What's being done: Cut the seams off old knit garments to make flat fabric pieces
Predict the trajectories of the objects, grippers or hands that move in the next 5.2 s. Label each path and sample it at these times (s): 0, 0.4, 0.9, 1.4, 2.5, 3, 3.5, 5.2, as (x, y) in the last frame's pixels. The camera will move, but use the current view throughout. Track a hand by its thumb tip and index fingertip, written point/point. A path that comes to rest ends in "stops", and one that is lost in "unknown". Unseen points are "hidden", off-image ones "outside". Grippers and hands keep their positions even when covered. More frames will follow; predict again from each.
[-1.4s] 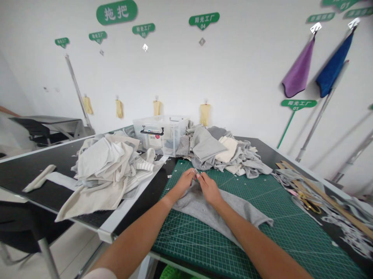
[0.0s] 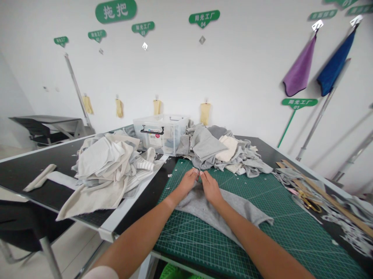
gray knit fabric piece: (215, 212) (215, 212) (216, 212) (215, 212) (215, 211) (216, 206) (229, 199) (224, 214)
blue-handled thread snips: hidden hidden (207, 171) (206, 168) hidden (217, 163) hidden (274, 163)
left hand: (198, 170)/(198, 178) (199, 171)/(200, 178) (198, 172)/(198, 173) (197, 174)/(197, 174) (187, 177)/(191, 175) (183, 180)/(187, 179) (186, 180)/(188, 181) (199, 153)/(196, 150)

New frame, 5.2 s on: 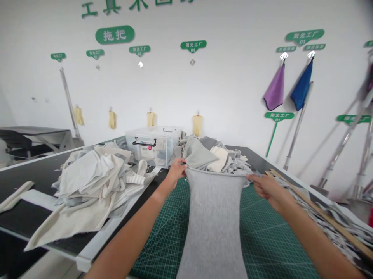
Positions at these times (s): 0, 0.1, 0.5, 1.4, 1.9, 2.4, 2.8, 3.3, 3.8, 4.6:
gray knit fabric piece: (214, 229) (212, 234) (212, 245) (211, 252) stops
blue-handled thread snips: (257, 174) (247, 182) (239, 190) (201, 183) (201, 184) (201, 183) (200, 184) (198, 182) (198, 183) (202, 184)
left hand: (189, 166)/(186, 162) (190, 175)/(187, 171) (193, 186)/(193, 187) (194, 184)/(195, 186) (193, 183)/(193, 183) (192, 181)/(194, 182) (193, 182)/(194, 183) (192, 180)/(194, 182) (192, 181)/(193, 182) (196, 185)/(195, 188)
right hand: (246, 175)/(256, 180) (239, 183)/(247, 188) (234, 191)/(238, 195) (196, 184)/(196, 186) (197, 184)/(196, 187) (197, 183)/(196, 188) (196, 185)/(195, 188) (196, 183)/(196, 187) (195, 184)/(195, 188) (198, 184)/(197, 186)

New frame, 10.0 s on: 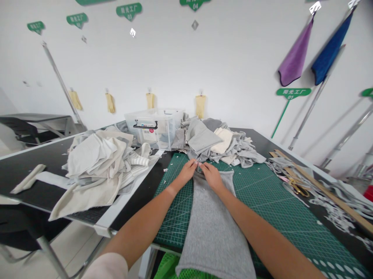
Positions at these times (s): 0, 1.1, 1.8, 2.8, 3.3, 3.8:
gray knit fabric piece: (213, 224) (213, 224) (213, 224) (213, 225) (215, 214) (205, 176)
blue-handled thread snips: (202, 164) hidden hidden (206, 165) (222, 150) hidden
left hand: (198, 162)/(197, 167) (200, 165)/(199, 169) (200, 164)/(201, 169) (199, 164)/(200, 163) (206, 173)/(204, 174) (198, 164)/(195, 168)
right hand: (201, 164)/(203, 172) (201, 165)/(202, 172) (202, 163)/(203, 171) (201, 165)/(202, 168) (218, 153)/(224, 159) unknown

